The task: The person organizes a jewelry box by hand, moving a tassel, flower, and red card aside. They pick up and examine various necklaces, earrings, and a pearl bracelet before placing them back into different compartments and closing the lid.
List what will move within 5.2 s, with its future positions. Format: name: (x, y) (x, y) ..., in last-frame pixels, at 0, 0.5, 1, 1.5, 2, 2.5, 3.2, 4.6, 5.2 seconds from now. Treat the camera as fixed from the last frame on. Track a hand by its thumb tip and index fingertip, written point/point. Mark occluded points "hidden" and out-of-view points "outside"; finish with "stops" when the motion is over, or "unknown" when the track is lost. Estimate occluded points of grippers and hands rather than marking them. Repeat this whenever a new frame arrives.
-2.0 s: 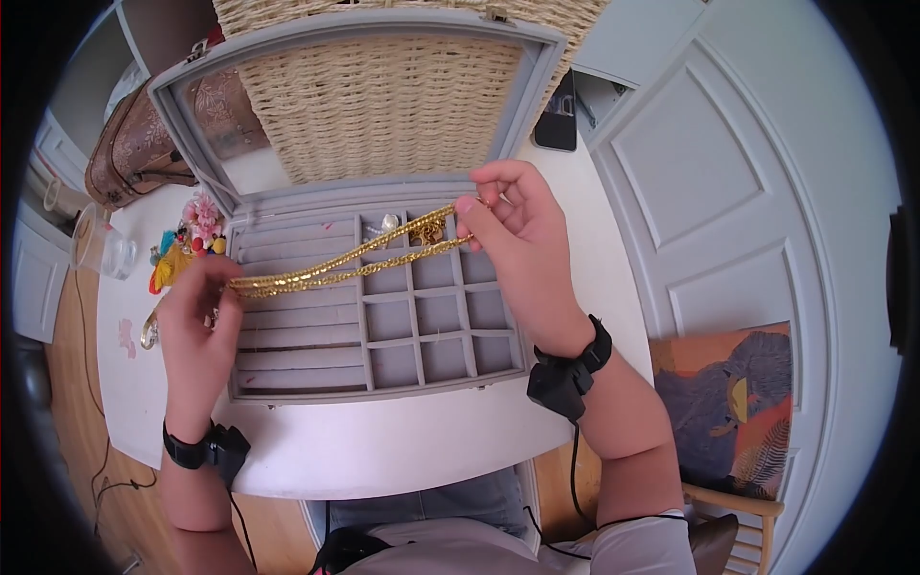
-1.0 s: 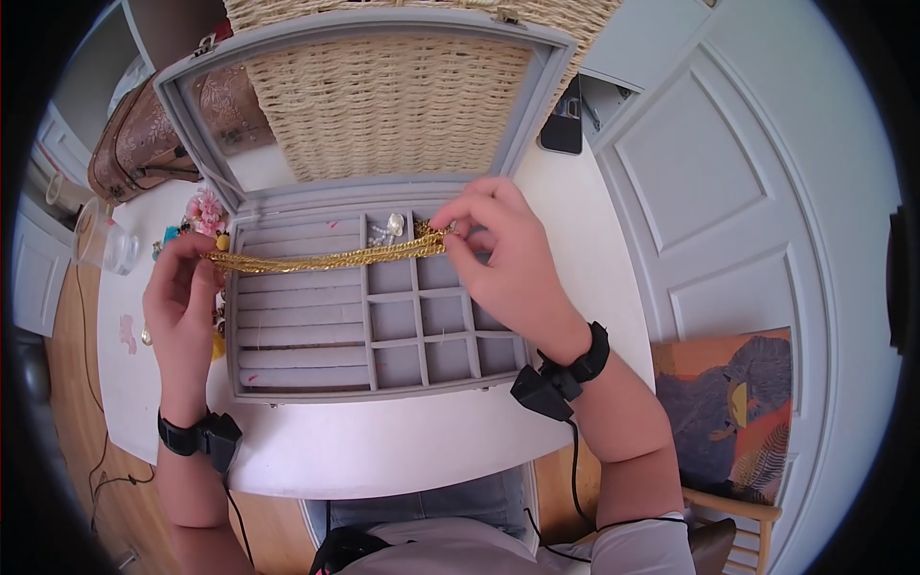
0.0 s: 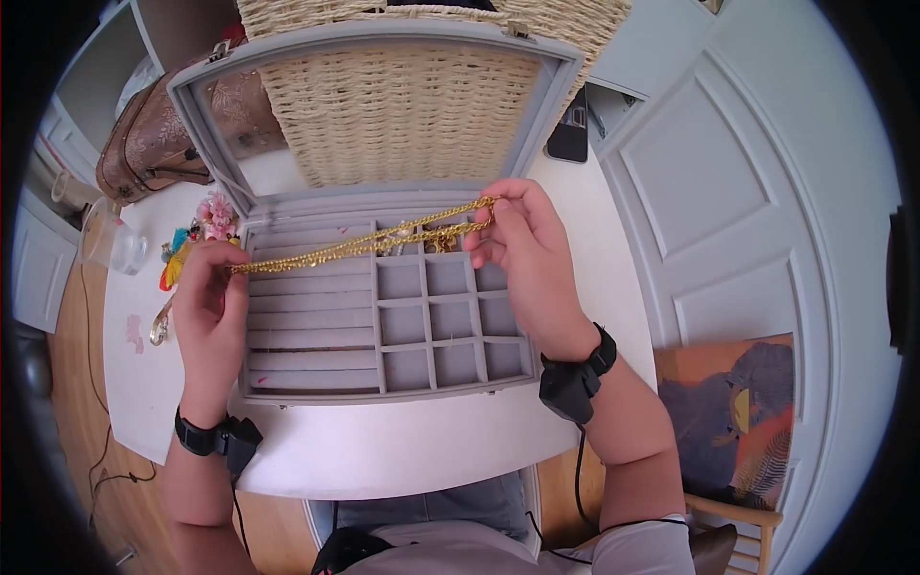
gold chain necklace: (359, 246) (358, 260) (322, 260) (325, 276) (340, 266) (347, 257) (352, 250) (357, 261) (352, 247)
left hand: (236, 278)/(238, 261) (253, 289)/(256, 273) (220, 273)/(217, 255) (208, 285)/(206, 266) (209, 277)/(206, 260) (209, 270)/(209, 254) (224, 264)/(226, 249) (245, 273)/(246, 261) (235, 267)/(236, 257)
right hand: (497, 201)/(480, 194) (461, 224)/(463, 209) (438, 281)/(421, 271) (445, 272)/(444, 264) (471, 245)/(474, 233) (477, 228)/(468, 217) (483, 230)/(462, 217) (452, 254)/(465, 244) (470, 227)/(470, 224)

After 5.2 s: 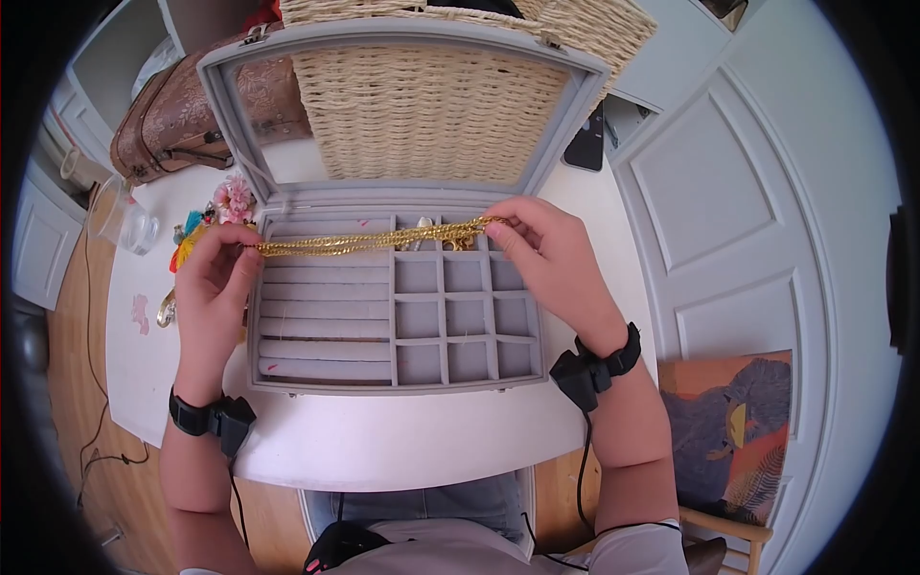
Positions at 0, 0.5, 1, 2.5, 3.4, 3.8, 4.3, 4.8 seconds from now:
gold chain necklace: (374, 240) (382, 270) (433, 302) (503, 236) stops
left hand: (252, 253)/(253, 242) (274, 272)/(279, 257) (406, 302)/(431, 255) (293, 279)/(302, 291) (297, 280)/(305, 293) unknown
right hand: (491, 227)/(490, 224) (473, 249)/(476, 235) (431, 300)/(442, 282) (515, 235)/(511, 220) (510, 241)/(508, 232) (507, 243)/(507, 229) (508, 237)/(508, 231) (508, 234)/(508, 230)

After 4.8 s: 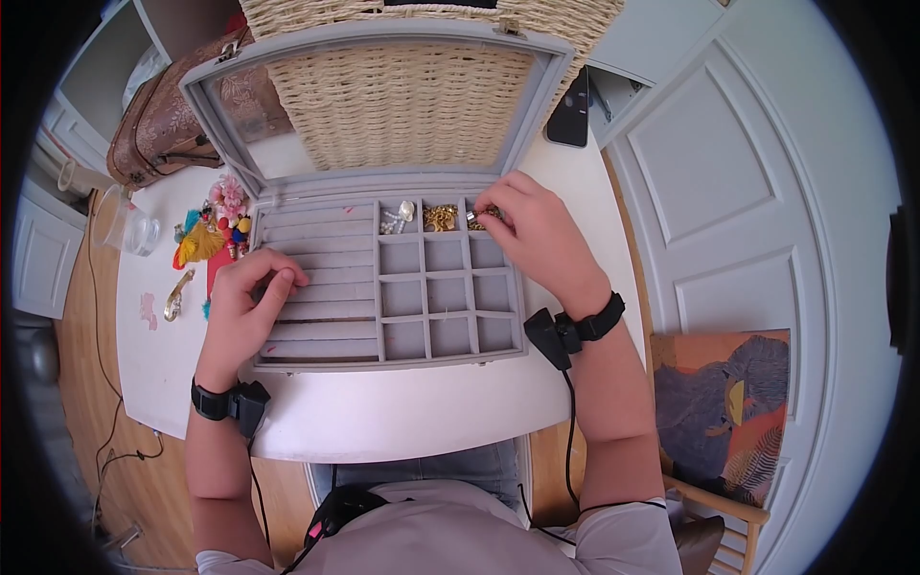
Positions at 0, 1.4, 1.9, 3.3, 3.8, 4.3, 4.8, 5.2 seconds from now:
right hand: (485, 213)/(485, 210) (483, 214)/(483, 208) (484, 214)/(483, 210) (487, 213)/(489, 208) (563, 123)/(603, 92) (543, 120)/(583, 94) (539, 109)/(596, 94) (540, 109)/(597, 94)

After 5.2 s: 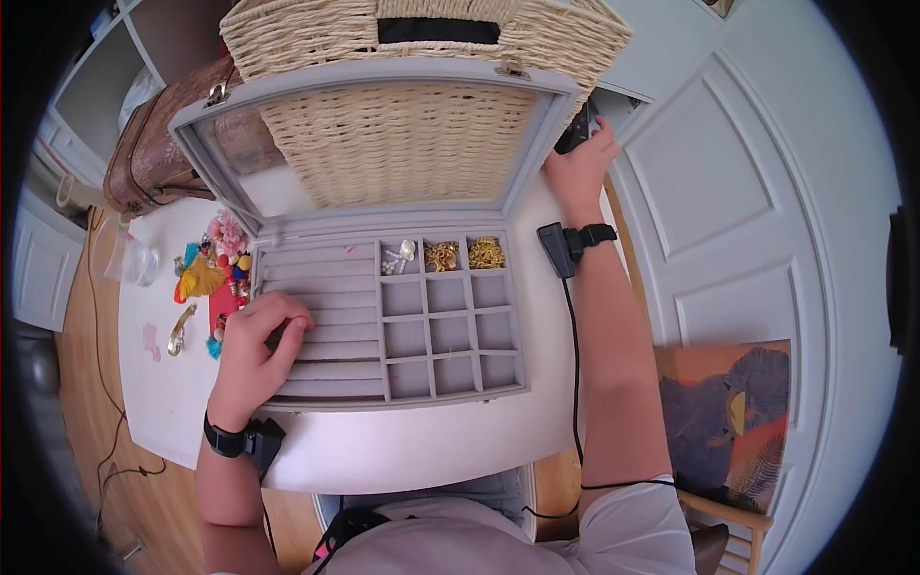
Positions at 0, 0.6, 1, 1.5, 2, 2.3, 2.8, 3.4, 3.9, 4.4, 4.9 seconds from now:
black smartphone: (578, 128) (579, 121) (582, 106) (562, 92) hidden hidden hidden hidden hidden hidden hidden
left hand: (299, 322)/(303, 324) (299, 321)/(303, 324) (299, 322)/(302, 324) (303, 320)/(302, 326) (299, 322)/(303, 325) (300, 325)/(302, 324) (286, 298)/(290, 296) (288, 297)/(293, 283) (292, 317)/(293, 310) (294, 316)/(291, 310) (262, 320)/(259, 312)
right hand: (540, 136)/(598, 119) (541, 126)/(601, 111) (534, 106)/(591, 99) (528, 109)/(584, 91) (530, 98)/(573, 87) (516, 80)/(521, 67) (76, 376)/(68, 362) (272, 243)/(265, 228) (500, 262)/(501, 238) (488, 266)/(487, 237) (485, 264)/(486, 238)

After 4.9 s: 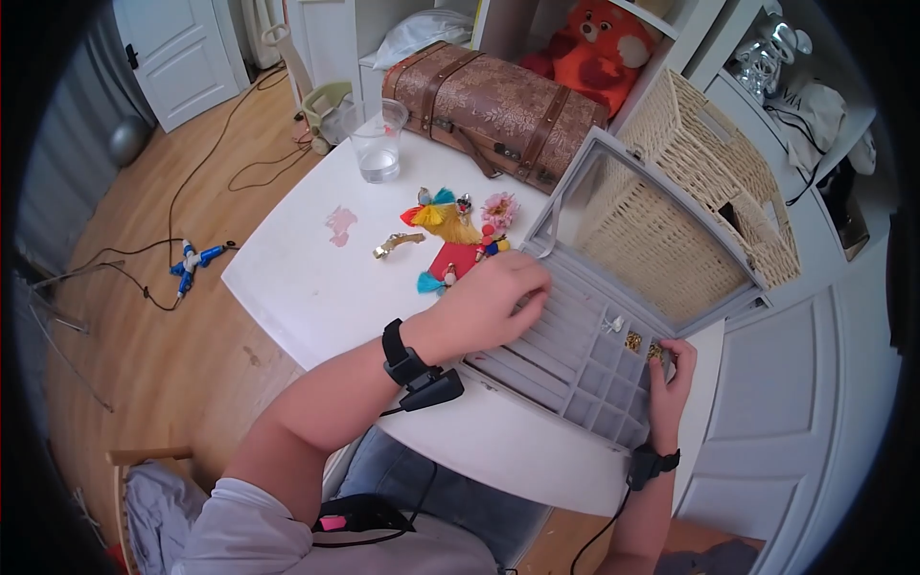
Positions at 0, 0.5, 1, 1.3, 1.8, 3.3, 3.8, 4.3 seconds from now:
red, yellow and turquoise tassel earring: (428, 207) (428, 207) (427, 214) (429, 205) (437, 199) (550, 323) hidden hidden
left hand: (541, 303)/(541, 296) (460, 202)/(468, 183) (417, 214)/(428, 204) (422, 207)/(432, 191) (434, 198)/(436, 187) (538, 322)/(560, 306) unknown

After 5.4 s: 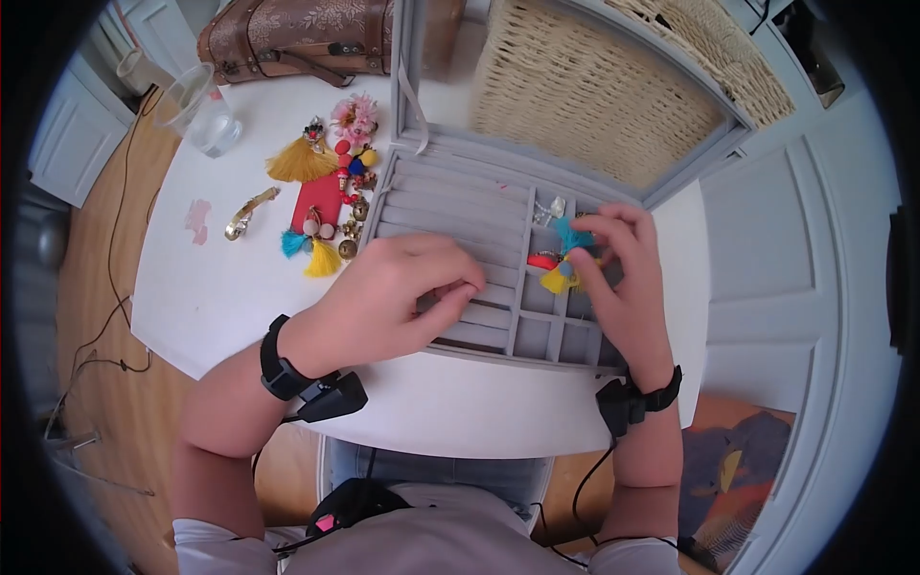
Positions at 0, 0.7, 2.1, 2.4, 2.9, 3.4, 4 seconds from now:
beaded yellow and turquoise tassel earring: (313, 243) (313, 243) (313, 243) (313, 243) (317, 245) (370, 182) (486, 316)
left hand: (461, 290)/(472, 288) (459, 298)/(469, 293) (274, 138)/(285, 113) (265, 172)/(268, 163) (296, 229)/(316, 217) (333, 173)/(341, 171) (470, 306)/(472, 307)
right hand: (577, 253)/(586, 230) (572, 268)/(571, 251) (567, 279)/(568, 259) (570, 276)/(570, 247) (567, 278)/(570, 244) (566, 277)/(574, 242) (508, 362)/(512, 350)

